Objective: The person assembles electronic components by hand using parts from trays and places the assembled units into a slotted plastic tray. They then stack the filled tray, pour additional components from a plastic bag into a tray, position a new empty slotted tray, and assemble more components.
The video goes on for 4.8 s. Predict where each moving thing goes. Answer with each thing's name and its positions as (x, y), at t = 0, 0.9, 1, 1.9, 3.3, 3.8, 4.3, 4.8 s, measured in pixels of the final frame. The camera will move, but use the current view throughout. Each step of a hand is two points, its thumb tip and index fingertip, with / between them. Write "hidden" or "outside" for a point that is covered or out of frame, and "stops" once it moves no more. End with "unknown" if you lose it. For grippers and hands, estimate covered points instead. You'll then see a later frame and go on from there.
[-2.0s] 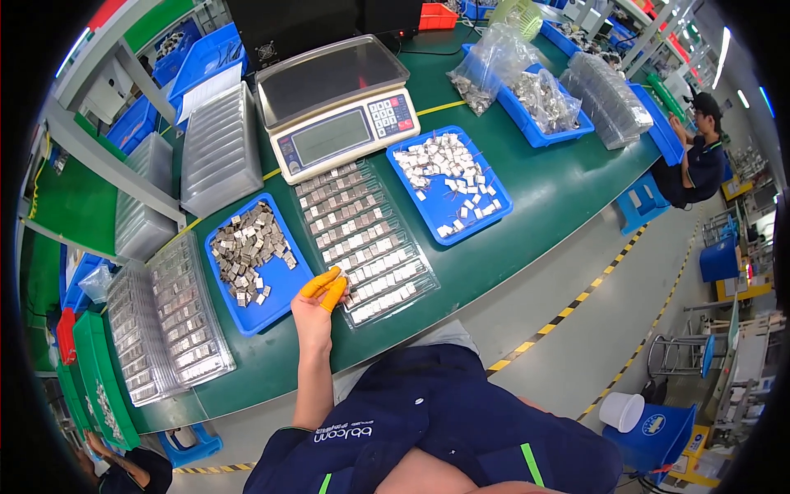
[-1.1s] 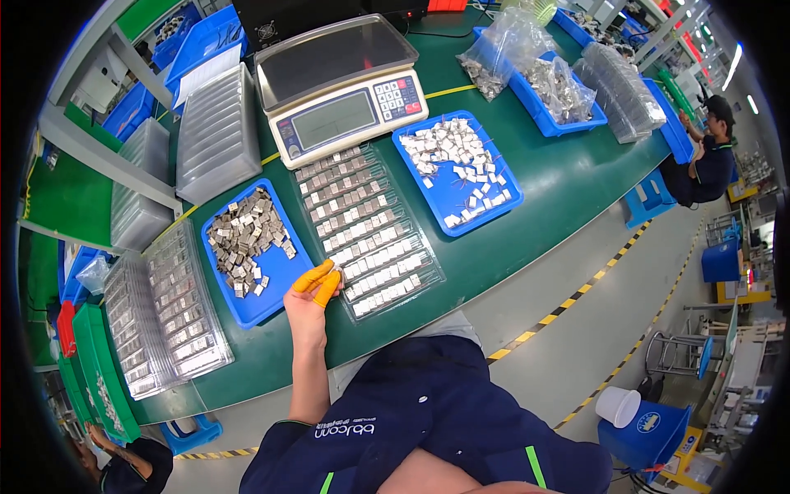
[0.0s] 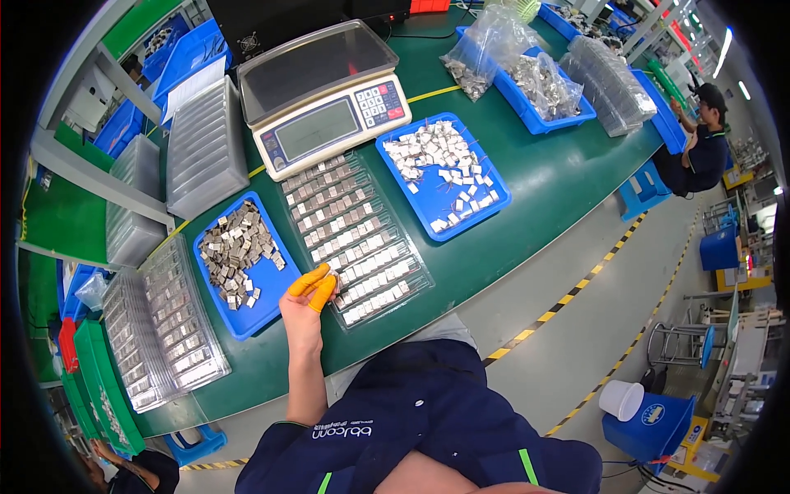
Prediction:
small metal connector component: hidden (320, 284) (325, 288) (390, 297) (401, 288) (413, 297) (435, 309) (424, 300)
right hand: (488, 347)/(491, 337) (491, 343)/(484, 330) (446, 343)/(432, 331) (413, 302)/(404, 291) (438, 278)/(433, 269) (423, 307)/(420, 296) (453, 318)/(442, 314) (439, 287)/(434, 272)

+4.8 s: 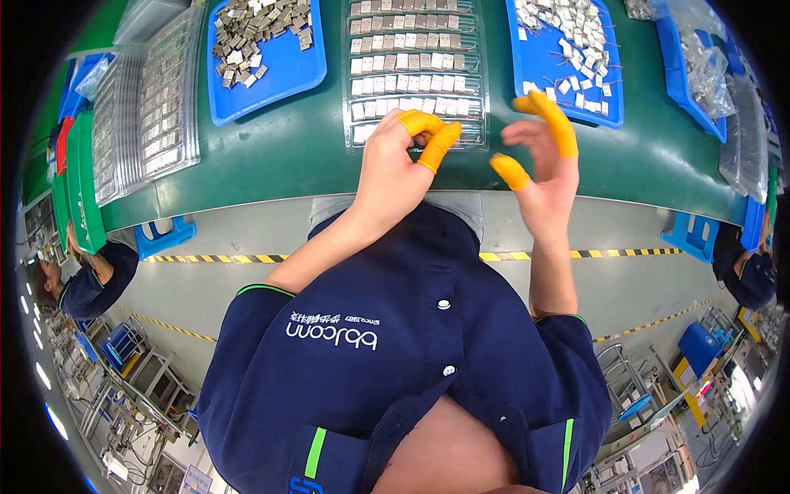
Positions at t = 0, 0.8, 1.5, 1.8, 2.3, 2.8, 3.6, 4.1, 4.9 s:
clear plastic tray lid: hidden hidden hidden hidden outside outside hidden outside (406, 70)
small metal connector component: (471, 158) (460, 129) (460, 129) hidden hidden hidden hidden hidden hidden
left hand: (453, 143)/(447, 134) (411, 140)/(410, 114) outside outside outside (120, 463)/(122, 458) (131, 153)/(131, 151) (326, 113)/(345, 77) (324, 150)/(339, 140)
right hand: (501, 153)/(505, 131) (480, 141)/(480, 132) (518, 125)/(523, 108) (483, 72)/(475, 54) outside outside unknown

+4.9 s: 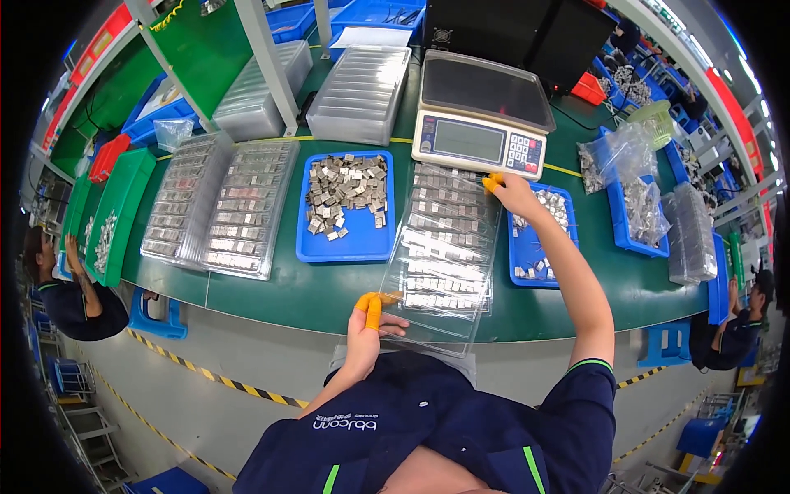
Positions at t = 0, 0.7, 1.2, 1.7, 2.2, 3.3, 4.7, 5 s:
clear slotted tray filled with components: (449, 235) (450, 237) (439, 261) (445, 265) (438, 269) (434, 285) (396, 319) (403, 324)
clear plastic tray lid: (444, 257) (425, 267) (432, 287) (443, 276) (438, 268) (435, 285) (397, 318) (405, 322)
left hand: (376, 304)/(386, 299) (336, 299)/(357, 297) (348, 310)/(359, 305) (387, 300)/(398, 296) (386, 298)/(383, 287) (375, 351)/(363, 353) (337, 325)/(342, 331) (346, 328)/(350, 337)
right hand: (491, 184)/(491, 184) (495, 189)/(495, 188) (499, 208)/(497, 204) (477, 202)/(483, 185) (469, 196)/(470, 187) (480, 210)/(480, 204) (487, 333)/(474, 326) (494, 345)/(486, 333)

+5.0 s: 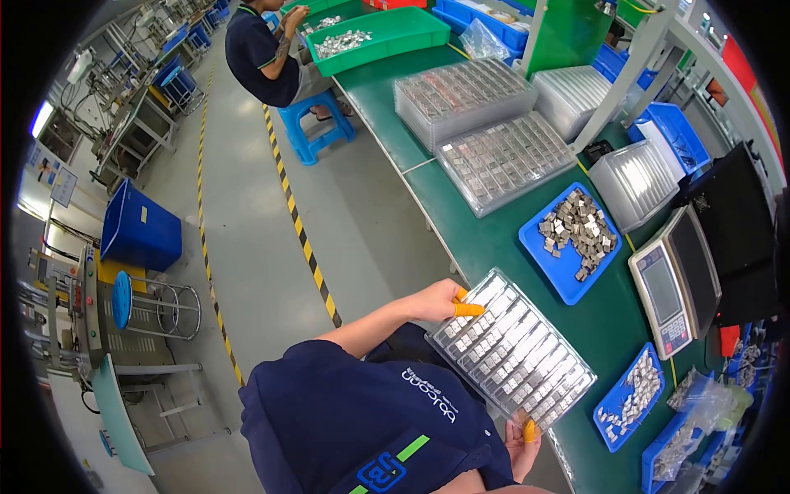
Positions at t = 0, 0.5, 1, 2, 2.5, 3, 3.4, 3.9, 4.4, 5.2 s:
clear slotted tray filled with components: (512, 351) (528, 240) (502, 175) (504, 163) (503, 155) stops
clear plastic tray lid: (512, 351) (528, 240) (502, 175) (504, 163) (503, 155) stops
empty clear slotted tray: (578, 91) (578, 91) (578, 91) (578, 91) (578, 91) (574, 89) (576, 90) (575, 92) (574, 93) (548, 188)
left hand: (481, 311)/(469, 317) (479, 222)/(477, 234) (457, 186)/(455, 204) (462, 173)/(447, 193) (448, 173)/(446, 195) (451, 179)/(447, 198) (456, 184)/(450, 199) (454, 184)/(448, 202) (453, 185)/(448, 201) (463, 196)/(468, 207)
right hand: (532, 428)/(534, 414) (600, 315)/(593, 302) (580, 192)/(572, 191) (565, 171)/(582, 159) (573, 115)/(578, 111) (576, 112)/(578, 109) (581, 114)/(583, 111) (575, 115)/(580, 113) (580, 108)/(582, 100) (554, 277)/(555, 271)

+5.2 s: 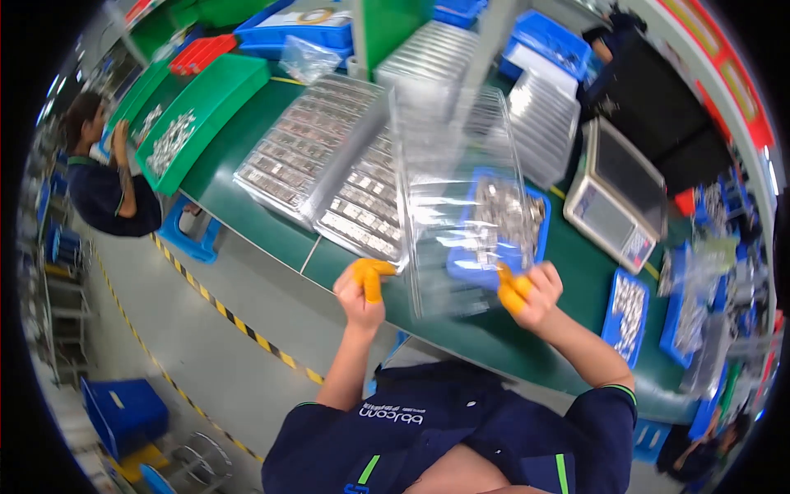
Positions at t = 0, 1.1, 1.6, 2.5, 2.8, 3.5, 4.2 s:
empty clear slotted tray: (454, 198) (563, 291) stops
clear plastic bag of metal parts: (694, 269) (694, 269) (694, 269) (543, 220) (477, 235) (499, 213) (553, 207)
left hand: (375, 265)/(385, 268) (519, 217)/(527, 189) (483, 265)/(492, 242) (485, 262)/(504, 245) (416, 255)/(417, 230) (462, 183)/(451, 148) (534, 141)/(525, 111)
right hand: (506, 290)/(505, 289) (554, 369)/(558, 353) (699, 270)/(723, 286) (638, 225)/(636, 206) (531, 232)/(534, 216) (526, 236)/(523, 230) (529, 244)/(532, 213)

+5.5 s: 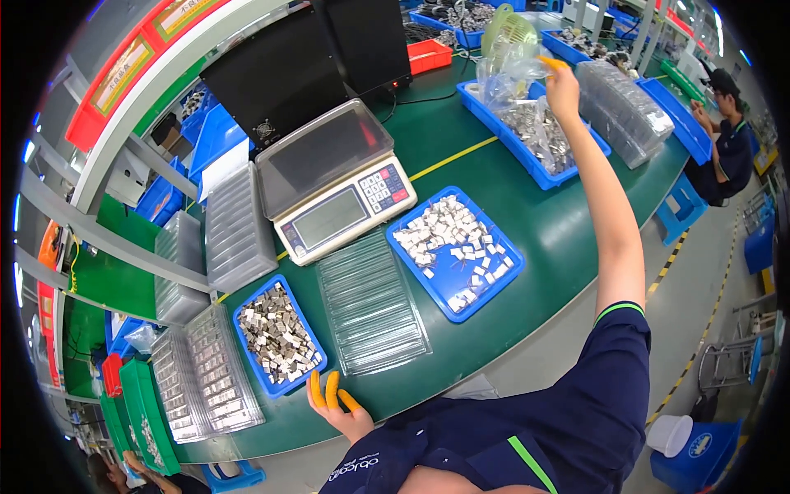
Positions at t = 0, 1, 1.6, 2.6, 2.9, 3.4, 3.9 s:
clear plastic bag of metal parts: (510, 68) (511, 74) (477, 88) stops
left hand: (343, 394)/(336, 377) (356, 396)/(350, 379) (315, 396)/(301, 384) (397, 372)/(380, 342) (414, 401)/(399, 368) (339, 353)/(312, 332) (300, 352)/(282, 336)
right hand: (551, 76)/(548, 62) (501, 93)/(512, 86) (282, 335)/(264, 316) (456, 285)/(457, 264) (456, 303)/(451, 279) (433, 246)/(428, 218) (455, 246)/(454, 235)

